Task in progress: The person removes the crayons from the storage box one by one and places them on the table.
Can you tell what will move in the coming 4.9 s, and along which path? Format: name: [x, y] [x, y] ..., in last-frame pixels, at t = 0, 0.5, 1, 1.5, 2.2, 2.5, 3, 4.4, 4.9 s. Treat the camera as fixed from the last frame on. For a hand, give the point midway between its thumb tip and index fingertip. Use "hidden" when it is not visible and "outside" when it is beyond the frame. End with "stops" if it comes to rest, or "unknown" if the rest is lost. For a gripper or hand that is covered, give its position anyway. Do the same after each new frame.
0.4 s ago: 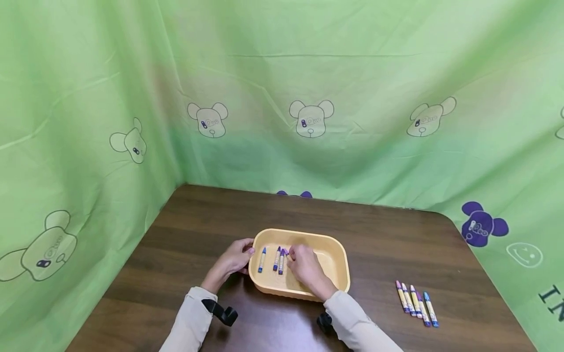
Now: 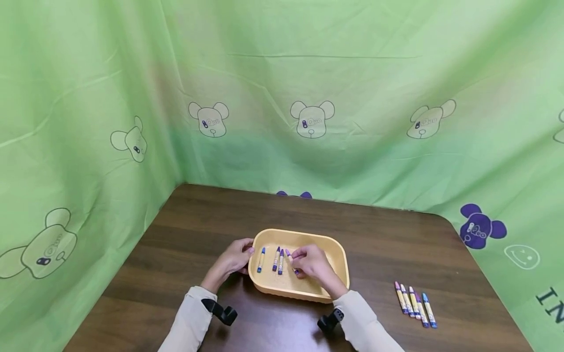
light purple crayon: [292, 261] [306, 255] [336, 256] [367, 266] [416, 288] [433, 294] [442, 308] stops
right hand: [306, 263] [320, 254] [349, 253] [380, 264] [432, 289] [450, 297] [459, 309] [457, 309] [458, 299]

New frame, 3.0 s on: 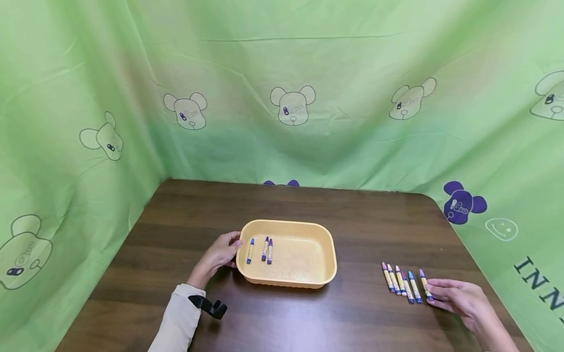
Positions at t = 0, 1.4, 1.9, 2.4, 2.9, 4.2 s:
right hand: [441, 286] [440, 285] [441, 276] [417, 252] [390, 236] [310, 228]

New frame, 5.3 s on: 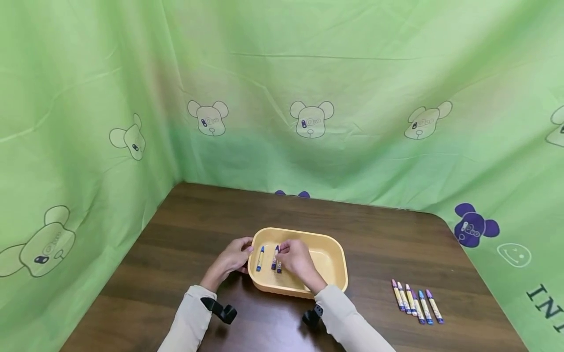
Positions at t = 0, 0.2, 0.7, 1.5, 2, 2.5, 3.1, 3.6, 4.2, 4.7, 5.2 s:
purple crayon: [279, 262] [279, 261] [281, 258] [288, 262] [314, 250] [345, 250] [381, 263] [426, 280] [446, 303] stops
right hand: [293, 255] [294, 258] [299, 263] [301, 262] [326, 248] [357, 247] [394, 258] [438, 277] [456, 298] [455, 298] [458, 289]

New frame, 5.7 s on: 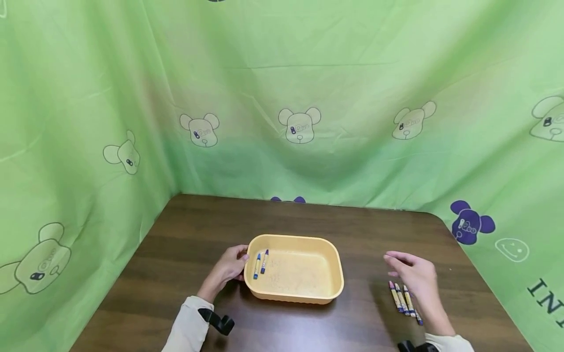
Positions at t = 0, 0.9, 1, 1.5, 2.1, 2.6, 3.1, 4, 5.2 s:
dark blue crayon: [264, 261] [264, 261] [264, 261] [264, 261] [265, 260] [267, 260] [273, 264] [312, 254] [411, 276]
right hand: [398, 255] [302, 241] [297, 242] [280, 251] [280, 258] [284, 259] [286, 260] [326, 248] [426, 271]

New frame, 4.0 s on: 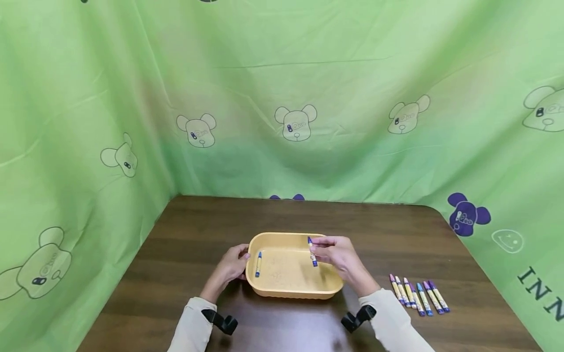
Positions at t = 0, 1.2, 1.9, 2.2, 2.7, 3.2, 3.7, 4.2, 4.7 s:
dark blue crayon: [312, 251] [409, 270] [448, 292] [446, 292] [444, 294] stops
right hand: [325, 245] [424, 264] [466, 289] [459, 289] [460, 292] unknown

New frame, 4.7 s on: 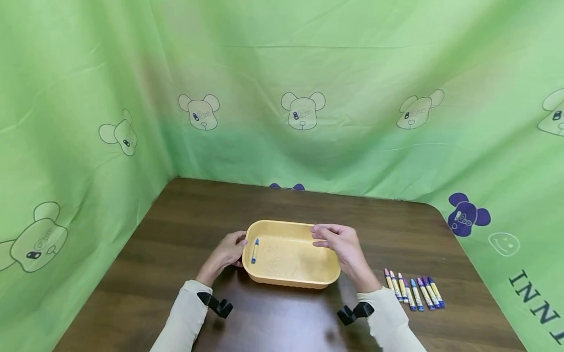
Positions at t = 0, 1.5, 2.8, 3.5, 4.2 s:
blue crayon: [255, 250] [254, 250] [270, 244] [308, 241] [359, 250]
right hand: [329, 229] [271, 247] [283, 245] [322, 239] [377, 251]

